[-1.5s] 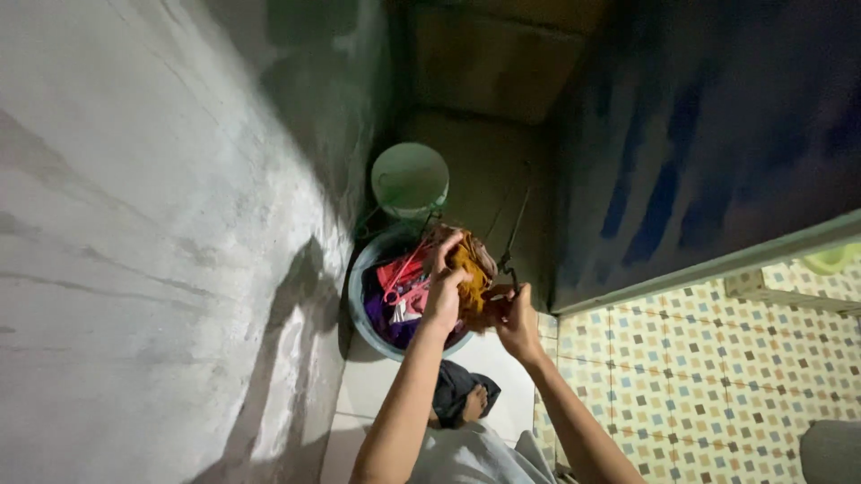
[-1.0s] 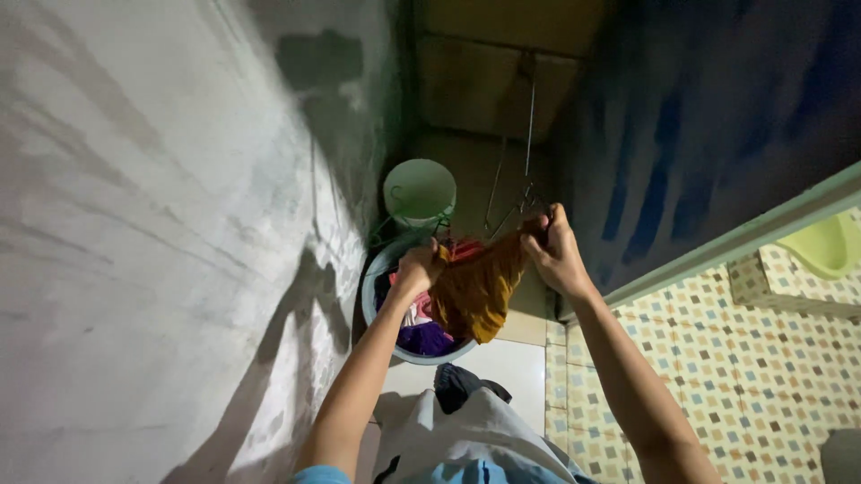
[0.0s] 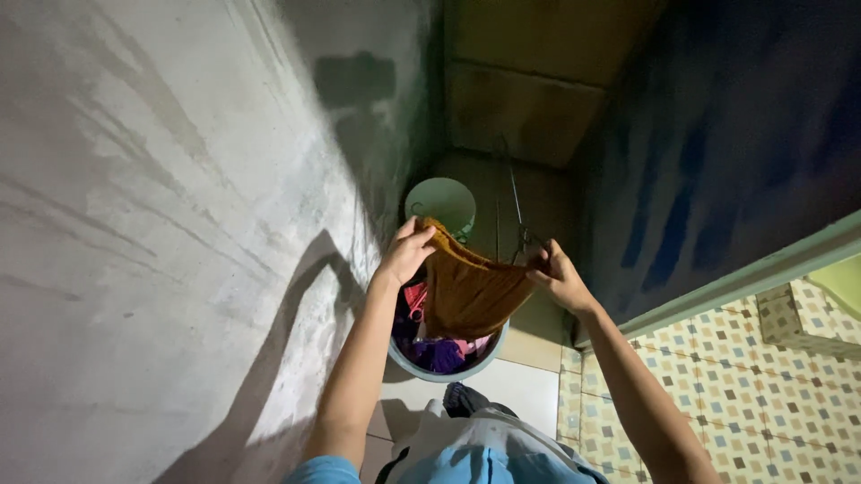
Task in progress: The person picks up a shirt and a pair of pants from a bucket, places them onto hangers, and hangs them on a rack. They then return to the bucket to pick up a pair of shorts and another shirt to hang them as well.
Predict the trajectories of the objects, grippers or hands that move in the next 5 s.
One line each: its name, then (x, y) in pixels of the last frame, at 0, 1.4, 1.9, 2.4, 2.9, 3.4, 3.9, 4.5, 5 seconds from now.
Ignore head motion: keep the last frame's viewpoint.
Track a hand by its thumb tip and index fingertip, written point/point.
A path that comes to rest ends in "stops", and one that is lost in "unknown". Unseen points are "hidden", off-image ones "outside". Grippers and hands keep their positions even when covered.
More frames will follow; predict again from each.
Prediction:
mustard brown pants: (470, 289) (450, 301) (459, 294) (455, 290) (453, 286) (468, 277) (467, 282) (461, 285) (461, 288)
black plastic hanger: (513, 215) (520, 305) (539, 288) (594, 254) (535, 187) (481, 206) (478, 204) (478, 219) (492, 218)
left hand: (428, 226)/(429, 213) (464, 240)/(462, 233) (493, 238)/(487, 216) (499, 199)/(485, 190) (434, 180)/(422, 182) (401, 198)/(382, 202) (393, 201)/(379, 207) (396, 204)/(380, 206) (413, 198)/(398, 201)
right hand: (529, 273)/(540, 259) (559, 277)/(562, 289) (584, 264)/(595, 290) (530, 254)/(513, 243) (501, 287)/(493, 272) (572, 264)/(567, 254) (573, 257)/(572, 249) (570, 259)/(594, 250) (569, 265)/(560, 261)

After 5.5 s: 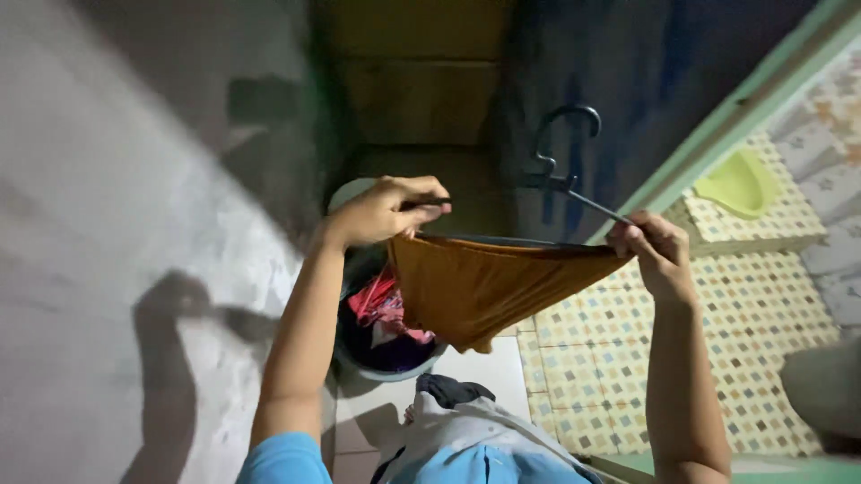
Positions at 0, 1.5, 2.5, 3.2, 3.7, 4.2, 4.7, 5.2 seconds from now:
mustard brown pants: (487, 285) outside outside outside outside outside stops
black plastic hanger: (545, 202) outside outside outside outside outside hidden hidden
left hand: (439, 212)/(445, 206) outside outside outside outside outside outside (795, 282)/(799, 273)
right hand: (630, 229)/(619, 232) outside outside outside outside outside outside (841, 283)/(839, 280)

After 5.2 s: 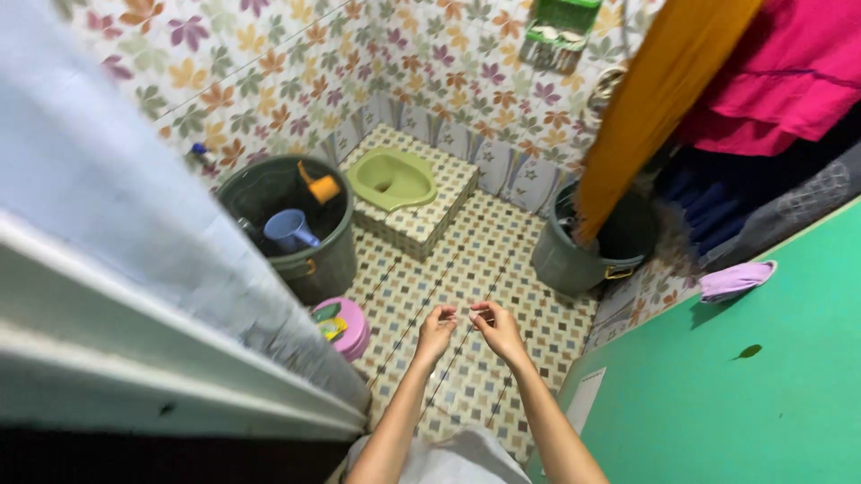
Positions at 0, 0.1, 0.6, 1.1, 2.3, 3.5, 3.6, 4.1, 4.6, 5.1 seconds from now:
left hand: (454, 323)/(454, 310) (435, 336)/(435, 323) (333, 420)/(330, 408) outside outside outside outside outside outside outside
right hand: (472, 316)/(473, 308) (452, 332)/(453, 324) (339, 425)/(341, 415) outside outside outside outside outside outside outside

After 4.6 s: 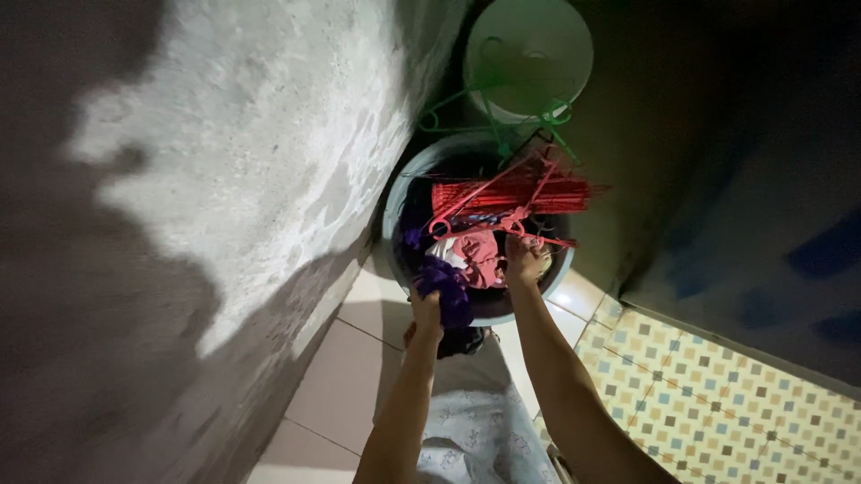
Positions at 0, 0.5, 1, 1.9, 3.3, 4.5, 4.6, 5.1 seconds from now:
purple shirt with pink trim: (443, 289) (449, 283) (546, 301) (785, 308) (673, 297) (745, 405) (733, 418) (687, 420)
thin wire hanger: hidden hidden (596, 392) outside (767, 395) outside outside outside
left hand: (438, 290)/(419, 273) (447, 286)/(423, 257) (520, 323)/(519, 230) (567, 252)/(538, 202) (641, 284)/(655, 258) outside/(834, 272) outside outside
right hand: (529, 229)/(524, 231) (581, 227)/(574, 231) (580, 312)/(620, 247) unknown

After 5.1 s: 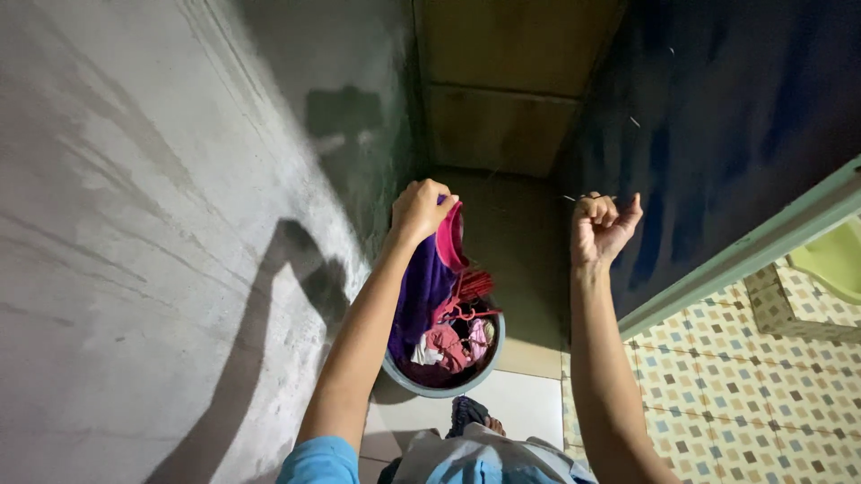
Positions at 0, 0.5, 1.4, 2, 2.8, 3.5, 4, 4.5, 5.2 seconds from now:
purple shirt with pink trim: (428, 276) (449, 266) (451, 270) (468, 259) (457, 273) (519, 281) (614, 348) (773, 438) outside
thin wire hanger: (605, 181) (635, 184) (511, 235) (503, 218) (498, 210) (563, 226) (676, 268) outside outside
left hand: (457, 195)/(450, 196) (473, 188)/(464, 189) (479, 176)/(468, 178) (438, 208)/(433, 203) (412, 204)/(410, 204) (478, 203)/(476, 202) (591, 231)/(593, 226) (839, 313)/(828, 308) outside
right hand: (641, 197)/(615, 223) (656, 202)/(631, 227) (541, 221)/(542, 240) (485, 175)/(509, 202) (533, 251)/(528, 243) (619, 293)/(620, 283) (740, 376)/(751, 368) outside outside

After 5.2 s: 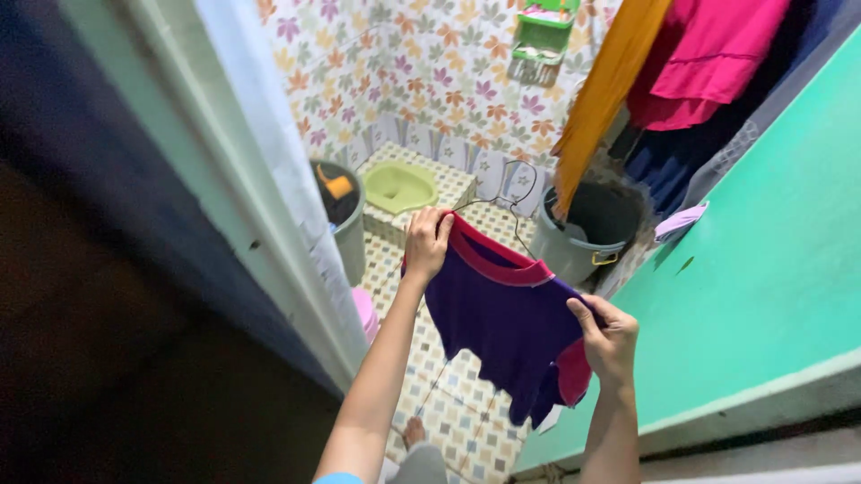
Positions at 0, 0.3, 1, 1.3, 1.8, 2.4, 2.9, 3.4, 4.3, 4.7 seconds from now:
purple shirt with pink trim: (500, 323) (515, 272) (593, 125) (606, 95) (612, 17) outside outside outside stops
thin wire hanger: (509, 215) (537, 181) (597, 83) (612, 57) outside outside outside outside hidden hidden
left hand: (451, 215)/(448, 214) (483, 187)/(482, 183) (557, 106)/(555, 89) (571, 83)/(567, 65) (591, 43)/(583, 22) (601, 32)/(594, 7) (611, 33)/(604, 11) (602, 40)/(594, 22) (532, 126)/(529, 120) (441, 213)/(437, 208)
right hand: (571, 302)/(573, 296) (586, 267)/(588, 265) (633, 137)/(640, 135) (644, 98)/(648, 97) (643, 22)/(647, 25) outside outside outside (545, 115)/(545, 117) (443, 203)/(442, 204)

